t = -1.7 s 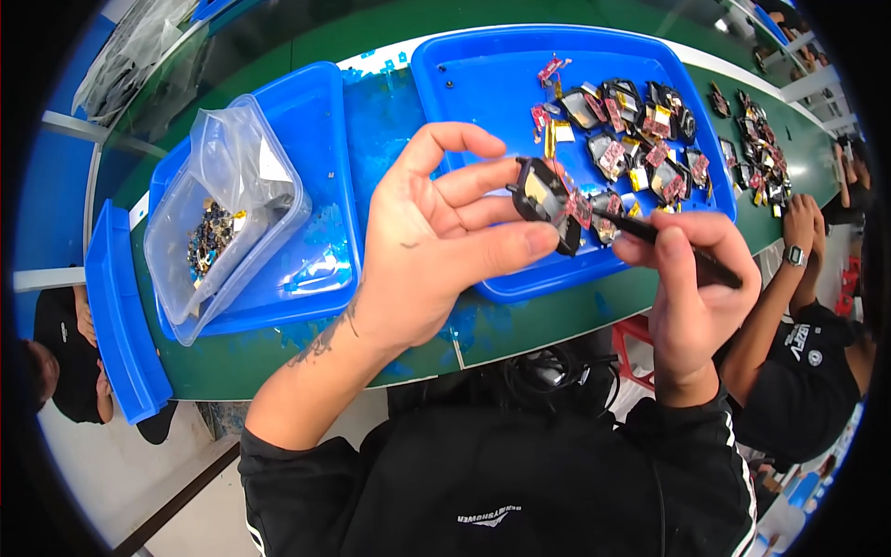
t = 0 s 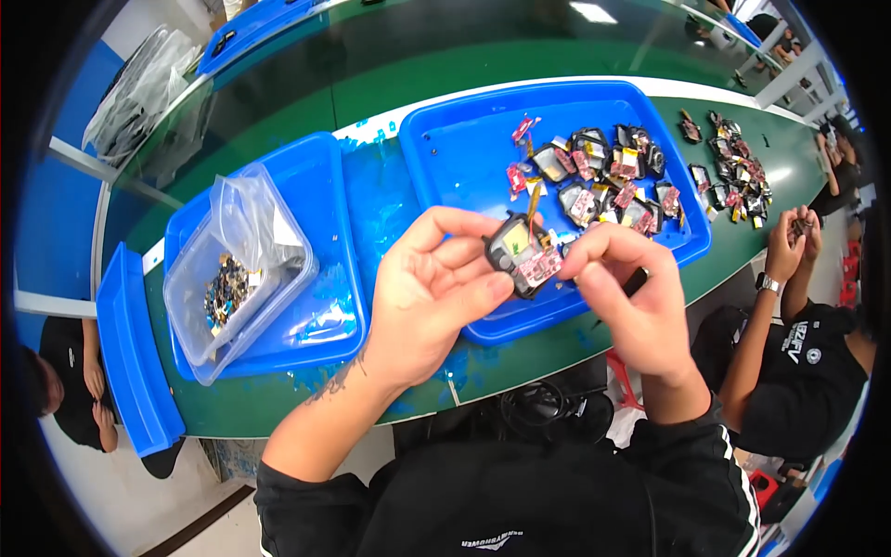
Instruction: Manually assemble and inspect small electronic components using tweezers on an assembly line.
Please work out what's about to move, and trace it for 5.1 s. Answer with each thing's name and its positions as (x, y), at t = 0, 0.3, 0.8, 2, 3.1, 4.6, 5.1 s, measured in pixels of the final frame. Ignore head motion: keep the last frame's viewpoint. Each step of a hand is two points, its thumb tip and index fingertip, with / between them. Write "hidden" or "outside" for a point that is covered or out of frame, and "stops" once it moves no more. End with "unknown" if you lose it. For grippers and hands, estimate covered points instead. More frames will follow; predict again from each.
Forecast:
black tweezers: (633, 281) (629, 281) (622, 291) (602, 273) hidden (607, 224) (596, 256)
black watch case with circuit board and battery: (523, 255) (538, 248) (535, 255) (500, 253) (501, 65) (573, 41) (573, 41)
red circuit board with battery: (523, 131) (523, 131) (523, 131) (523, 131) (523, 131) (549, 234) (532, 278)
left hand: (505, 278)/(490, 222) (512, 294)/(505, 231) (516, 298)/(497, 243) (515, 276)/(473, 213) (541, 311)/(554, 281) (488, 242)/(501, 202) (508, 261)/(516, 244)
right hand: (575, 263)/(570, 278) (556, 277)/(572, 284) (542, 288)/(572, 284) (537, 275)/(543, 244) (505, 73)/(523, 70) (560, 226)/(571, 236) (554, 289)/(561, 286)

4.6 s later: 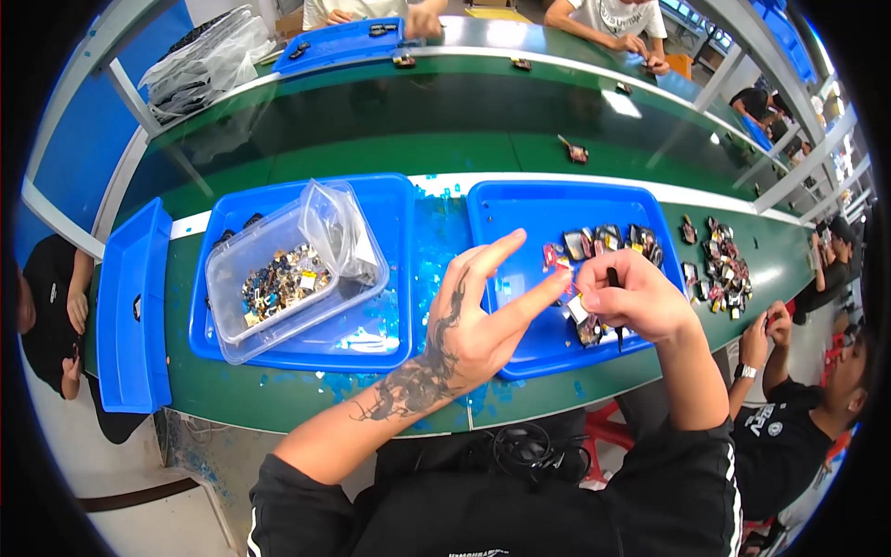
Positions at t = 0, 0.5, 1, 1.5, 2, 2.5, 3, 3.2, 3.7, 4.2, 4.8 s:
black tweezers: (615, 299) (603, 322) (606, 330) (592, 334) (594, 336) (613, 314) (597, 294) (591, 287) hidden hidden hidden
red circuit board with battery: (575, 301) (558, 331) (566, 323) (554, 335) (552, 340) (545, 328) (530, 308) (507, 292) (545, 305) (649, 294) (632, 384)
left hand: (527, 301)/(551, 272) (543, 315)/(548, 305) (538, 330)/(549, 308) (542, 334)/(554, 313) (550, 335)/(554, 324) (548, 338)/(546, 326) (530, 297)/(529, 290) (499, 264)/(506, 266) (539, 291)/(539, 287) (221, 294)/(210, 271) (213, 275)/(197, 262)
right hand: (582, 297)/(588, 305) (570, 342)/(573, 342) (578, 334)/(576, 340) (557, 347)/(561, 355) (560, 356)/(563, 352) (568, 325)/(571, 324) (561, 285)/(562, 275) (566, 284)/(567, 275) (559, 287)/(560, 270) (648, 279)/(636, 265) (642, 347)/(641, 338)

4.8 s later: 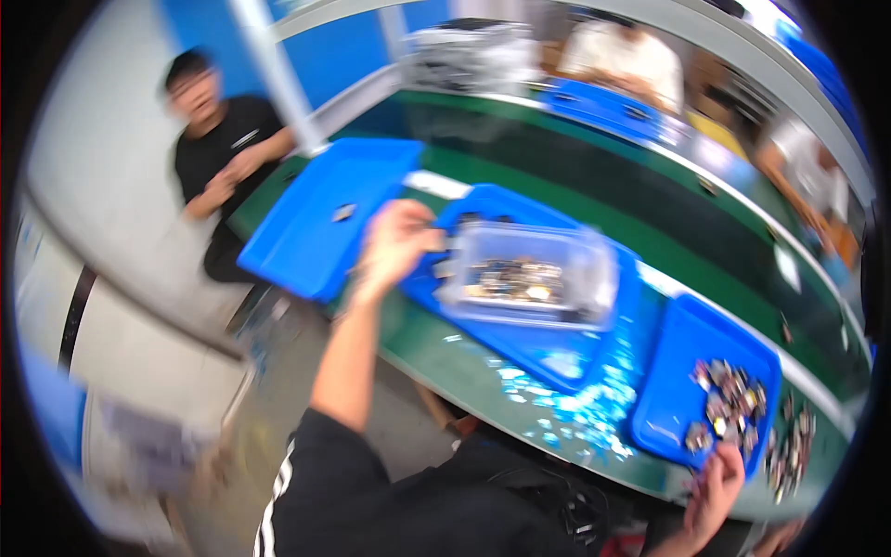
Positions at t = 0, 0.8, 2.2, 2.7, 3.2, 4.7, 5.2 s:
red circuit board with battery: (696, 480) (683, 427) (659, 433) (664, 409) (674, 424) (662, 423) (661, 417)
black watch case: (434, 240) (676, 404) (674, 415) (673, 378) (675, 401) stops
left hand: (441, 238)/(429, 219) (665, 406)/(674, 391) (650, 427)/(669, 405) (663, 380)/(670, 364) (658, 421)/(682, 407) (653, 420)/(673, 407) (658, 426)/(680, 398)
right hand: (715, 458)/(717, 451) (690, 428)/(698, 422) (672, 423)/(696, 427) (655, 438)/(696, 411) (686, 426)/(689, 417) (671, 428)/(695, 415) (670, 422)/(691, 407)

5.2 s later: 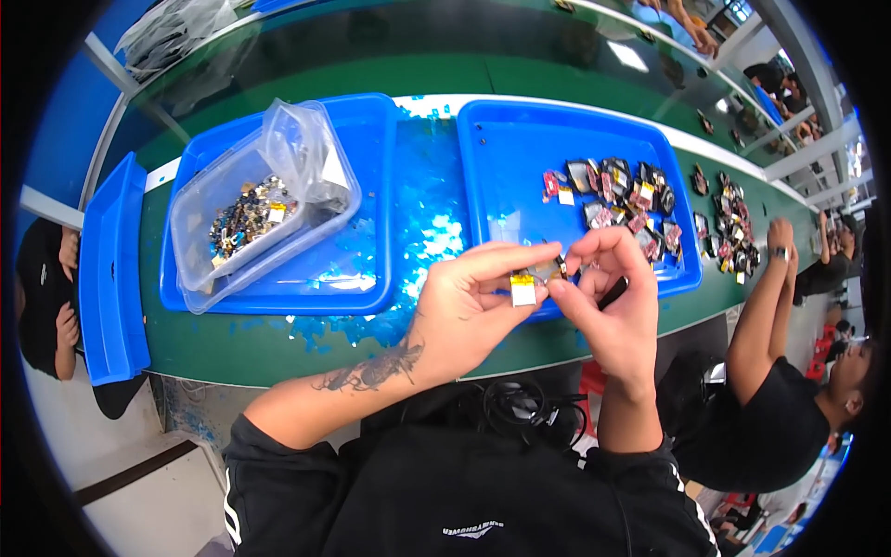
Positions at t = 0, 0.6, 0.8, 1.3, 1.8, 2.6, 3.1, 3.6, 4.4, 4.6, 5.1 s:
black tweezers: (613, 292) (594, 176) (550, 125) hidden hidden hidden hidden hidden (627, 300) (590, 315) (629, 295)
red circuit board with battery: (540, 285) (552, 277) (575, 327) (537, 393) (517, 365) (510, 352) (504, 289) (549, 278) (561, 277) (540, 279) (558, 273)
black watch case: (546, 266) (551, 263) (575, 312) (541, 380) (527, 358) (526, 346) (514, 281) (555, 270) (558, 255) (540, 258) (564, 266)
tiny flex-cable component: hidden hidden hidden hidden hidden hidden (693, 225) (678, 251) (582, 248) (563, 248) (585, 265)
left hand: (542, 300)/(556, 248) (561, 301)/(567, 233) (574, 341)/(604, 291) (532, 401)/(561, 383) (521, 378)/(545, 347) (509, 366)/(531, 325) (516, 302)/(522, 266) (550, 288)/(567, 249) (567, 279)/(570, 225) (556, 281)/(563, 238) (569, 290)/(579, 256)
right hand: (559, 284)/(580, 253) (575, 150)/(553, 181) (485, 131)/(489, 148) (314, 161)/(302, 139) (301, 175)/(297, 147) (319, 189)/(307, 158) (685, 236)/(693, 227) (675, 275)/(681, 273) (589, 253)/(600, 246) (570, 260)/(583, 250) (589, 263)/(597, 258)

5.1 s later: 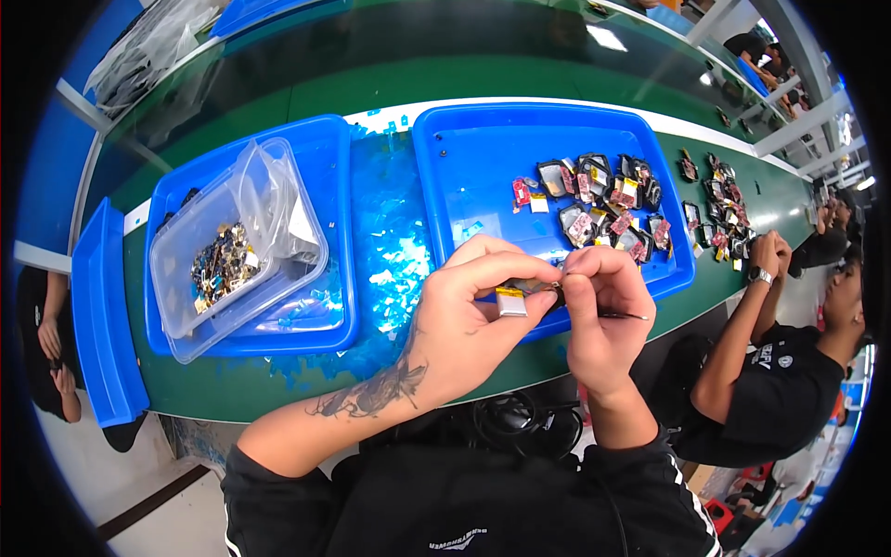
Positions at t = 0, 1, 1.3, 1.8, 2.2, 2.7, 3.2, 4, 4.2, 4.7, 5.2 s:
black tweezers: (610, 313) (605, 335) (614, 317) (621, 340) (614, 345) (621, 340) (628, 337) (626, 356) (620, 358) (619, 368) (633, 356)
red circuit board with battery: (529, 294) (525, 305) (529, 295) (521, 301) (518, 316) hidden hidden hidden (524, 337) stops
tiny flex-cable component: (560, 283) (556, 285) (563, 285) (561, 293) (562, 296) (569, 301) (575, 310) stops
left hand: (543, 310)/(551, 274) (545, 311)/(552, 257) (540, 309)/(548, 276) (539, 303)/(549, 275) (538, 310)/(554, 285) (540, 318)/(557, 295) (544, 327)/(561, 309) (547, 329)/(564, 311) stops
right hand: (564, 280)/(573, 274) (570, 277)/(575, 275) (565, 284)/(578, 273) (566, 296)/(578, 291) (565, 298)/(576, 294) (563, 303)/(579, 295) (570, 313)/(582, 303) (568, 316)/(584, 308) (568, 315)/(582, 310) (572, 317)/(584, 310) (574, 320)/(588, 310)

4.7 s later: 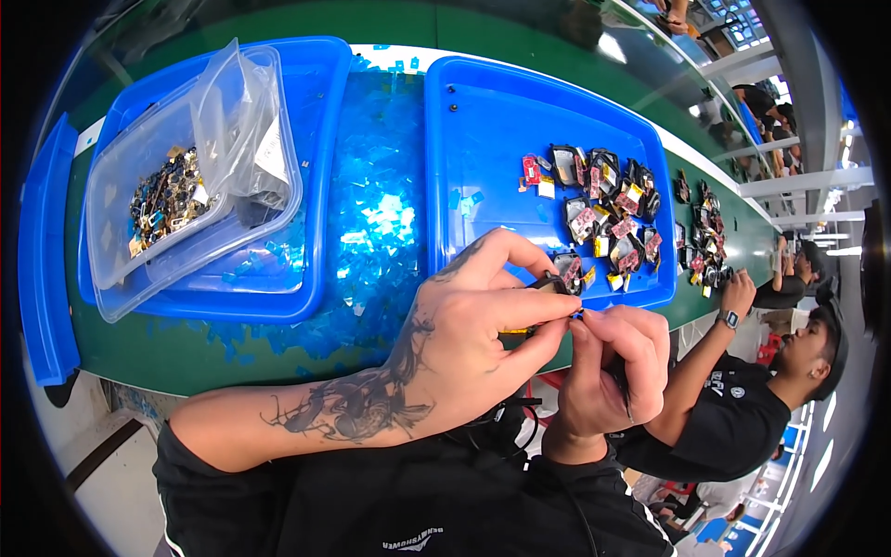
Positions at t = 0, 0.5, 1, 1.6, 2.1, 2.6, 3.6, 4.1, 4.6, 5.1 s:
black tweezers: (618, 379) (632, 369) (637, 335) (574, 319) (615, 326) (661, 334) (615, 364) (607, 367) (609, 372) (672, 311)
red circuit board with battery: (521, 330) (519, 329) (517, 328) (515, 291) (501, 276) (526, 274) (547, 308) (545, 296) (563, 334) (562, 276)
black watch case: (548, 288) (543, 297) (547, 292) (518, 279) (526, 266) (526, 266) (545, 295) (545, 264) (558, 297) (548, 270)
left hand: (545, 324)/(572, 305) (544, 330)/(577, 313) (541, 335)/(565, 320) (506, 298)/(520, 277) (527, 298)/(532, 275) (516, 253)/(529, 250) (551, 287)/(550, 290) (544, 331)/(557, 222) (554, 371)/(564, 244) (581, 325)/(537, 211)
right hand: (572, 317)/(592, 313) (573, 321)/(594, 314) (587, 337)/(595, 315) (532, 317)/(544, 288) (553, 297)/(548, 291) (698, 346)/(640, 296) (595, 368)/(610, 353) (576, 398)/(610, 369) (591, 407)/(620, 379) (663, 300)/(651, 286)

